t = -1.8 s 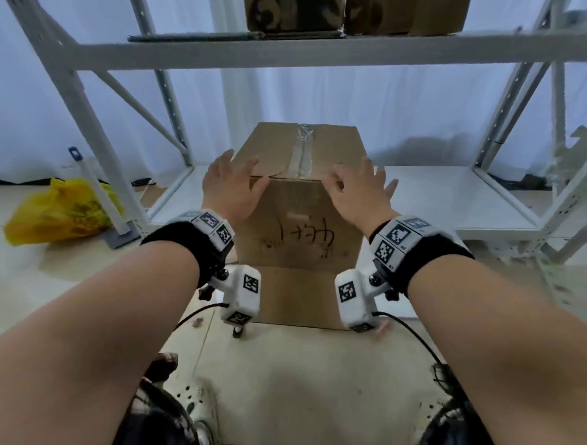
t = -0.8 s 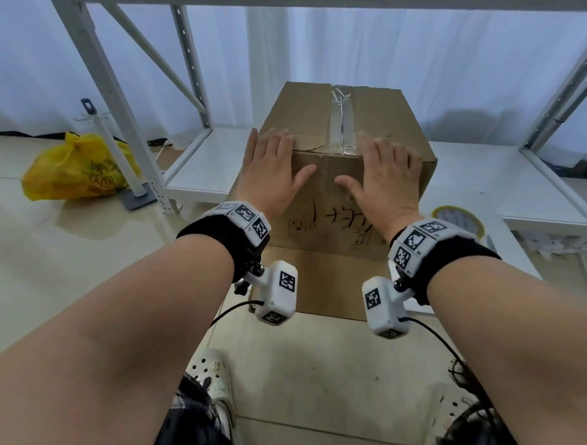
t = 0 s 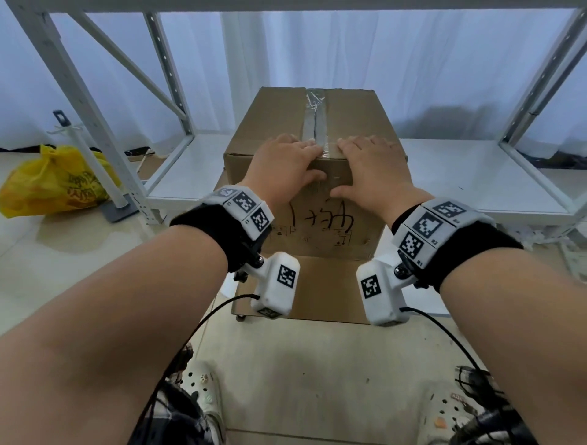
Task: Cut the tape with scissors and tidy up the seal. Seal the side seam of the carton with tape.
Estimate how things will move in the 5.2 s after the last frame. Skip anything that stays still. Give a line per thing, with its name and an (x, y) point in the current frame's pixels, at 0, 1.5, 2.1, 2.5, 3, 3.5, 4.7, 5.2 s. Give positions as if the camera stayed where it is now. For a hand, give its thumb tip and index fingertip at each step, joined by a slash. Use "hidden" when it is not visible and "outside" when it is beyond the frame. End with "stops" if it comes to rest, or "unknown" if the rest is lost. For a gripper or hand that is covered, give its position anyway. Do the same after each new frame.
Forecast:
yellowish roll of clear packing tape: (438, 224) (438, 224) (438, 224) (438, 224) (441, 222) (457, 229) (309, 106) (334, 133)
left hand: (325, 172)/(321, 144) (338, 139)/(314, 122) (362, 163)/(351, 140) (437, 217)/(458, 202) (437, 237)/(465, 225) (469, 226)/(472, 214) (311, 60)/(310, 51) (312, 117)/(301, 104)
right hand: (328, 187)/(339, 139) (362, 138)/(362, 132) (459, 188)/(443, 183) (478, 226)/(461, 225) (480, 251)/(472, 242) (502, 226)/(497, 211) (316, 78)/(334, 41) (328, 133)/(325, 88)

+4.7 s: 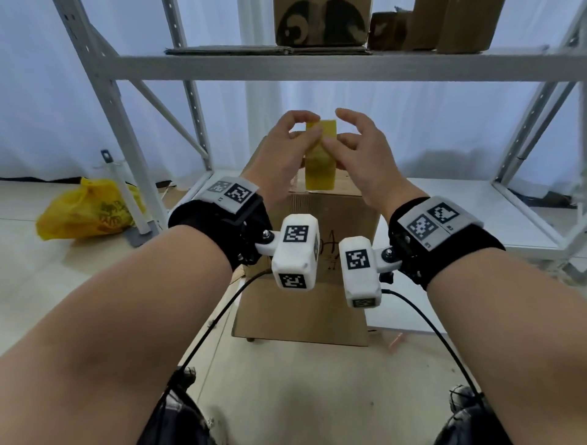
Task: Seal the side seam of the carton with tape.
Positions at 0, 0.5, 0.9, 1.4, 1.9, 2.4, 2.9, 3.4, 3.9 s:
large brown cardboard carton: (316, 209) (316, 209) (316, 209) (316, 209) (316, 209) (316, 209) (316, 209) (307, 211) (323, 228)
yellowish roll of clear packing tape: (320, 155) (338, 174) (343, 184) (348, 219) (353, 237) (341, 231) (332, 225) (361, 218) (349, 204)
left hand: (322, 125)/(321, 119) (322, 163)/(314, 153) (324, 164)/(322, 165) (320, 187)/(316, 191) (311, 184)/(305, 190) (299, 183)/(291, 188) (285, 176)/(275, 190) (268, 203)/(267, 182) (264, 157)/(283, 182)
right hand: (325, 136)/(339, 111) (334, 174)/(332, 142) (335, 174)/(330, 146) (327, 175)/(332, 167) (314, 199)/(337, 207) (317, 192)/(322, 195) (308, 183)/(309, 190) (333, 179)/(337, 182) (309, 170)/(312, 173)

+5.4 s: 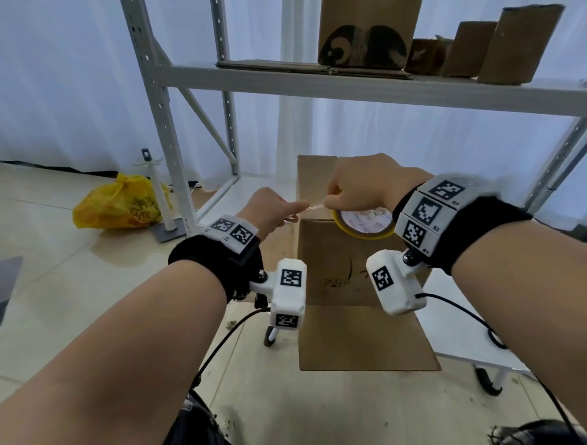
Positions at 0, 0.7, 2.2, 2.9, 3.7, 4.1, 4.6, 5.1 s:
yellowish roll of clear packing tape: (365, 218) (376, 208) (356, 206) (374, 210) (347, 215) (346, 216) (344, 215) (372, 217)
left hand: (309, 201)/(295, 218) (304, 193)/(295, 209) (299, 210)/(285, 226) (299, 198)/(287, 210) (290, 207)/(280, 221) (289, 210)/(278, 222) (278, 207)/(257, 226) (296, 200)/(277, 216)
right hand: (322, 196)/(341, 204) (342, 176)/(350, 178) (326, 197)/(332, 205) (335, 182)/(344, 172) (314, 193)/(326, 195) (317, 195)/(329, 198) (323, 187)/(330, 198) (346, 191)/(353, 193)

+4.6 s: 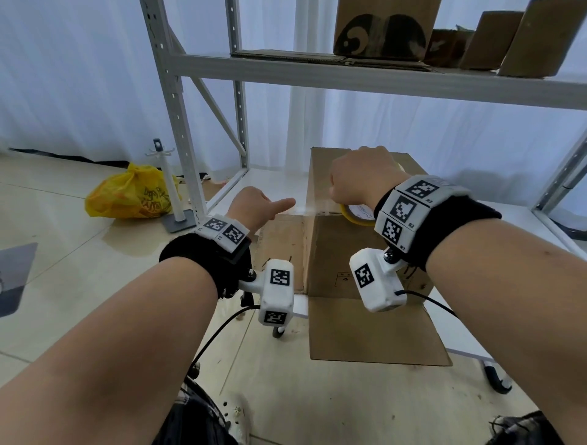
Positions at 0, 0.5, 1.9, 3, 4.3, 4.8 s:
yellowish roll of clear packing tape: (362, 208) (390, 211) (379, 198) (388, 189) (385, 190) (383, 188)
left hand: (294, 200)/(273, 217) (313, 192)/(293, 208) (313, 210)/(295, 230) (315, 211)/(302, 231) (308, 232)/(309, 228) (319, 230)/(323, 193)
right hand: (341, 180)/(348, 191) (364, 184)/(371, 186) (354, 189)/(356, 193) (362, 172)/(384, 155) (367, 166)/(387, 149) (366, 165)/(386, 149)

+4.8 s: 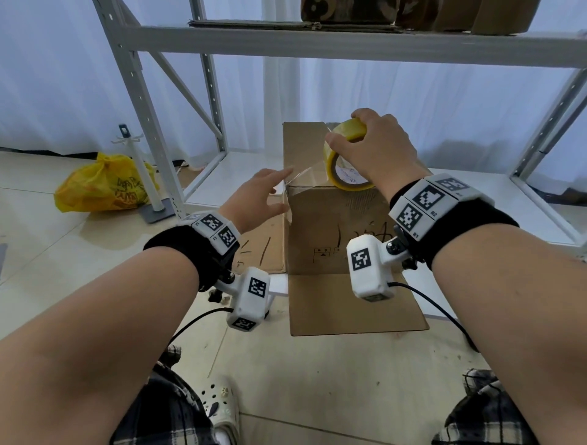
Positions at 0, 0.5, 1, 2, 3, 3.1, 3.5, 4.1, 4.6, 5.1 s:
yellowish roll of clear packing tape: (351, 157) (350, 157) (352, 159) (353, 164) (354, 155) (369, 158) (378, 161) (359, 158) (359, 158) (384, 159)
left hand: (289, 205)/(292, 167) (300, 208)/(305, 168) (292, 195)/(298, 164) (297, 191)/(306, 178) (303, 192)/(311, 178) (304, 192)/(312, 179) (312, 188)/(325, 174) (299, 184)/(318, 168) (314, 203)/(317, 167) (343, 212)/(332, 166)
right hand: (330, 132)/(353, 115) (330, 133)/(352, 115) (332, 137)/(353, 117) (327, 149)/(350, 125) (327, 144)/(361, 117) (337, 151)/(371, 121) (343, 142)/(384, 121) (333, 136)/(358, 112) (339, 128)/(363, 126) (356, 140)/(380, 124)

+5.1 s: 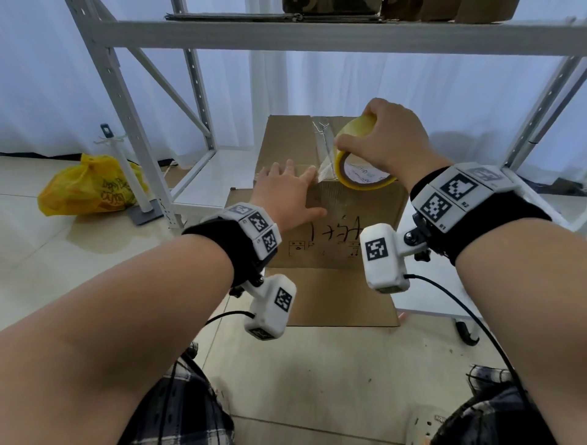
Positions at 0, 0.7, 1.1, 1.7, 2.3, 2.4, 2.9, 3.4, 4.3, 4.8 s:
yellowish roll of clear packing tape: (365, 154) (369, 153) (370, 151) (360, 157) (363, 133) (370, 147) (370, 153) (371, 153) (396, 153) (396, 151)
left hand: (326, 209)/(314, 162) (297, 200)/(275, 157) (300, 181)/(313, 157) (306, 186)/(311, 161) (299, 183)/(300, 158) (307, 187)/(306, 161) (327, 198)/(319, 162) (322, 202)/(313, 164) (324, 196)/(324, 167) (352, 214)/(343, 168)
right hand: (335, 135)/(360, 118) (337, 126)/(368, 100) (382, 142)/(387, 150) (391, 145)/(371, 101) (387, 117)/(371, 89) (394, 130)/(377, 109) (343, 124)/(371, 114) (351, 124)/(389, 116) (371, 138)/(410, 112) (365, 136)/(419, 111)

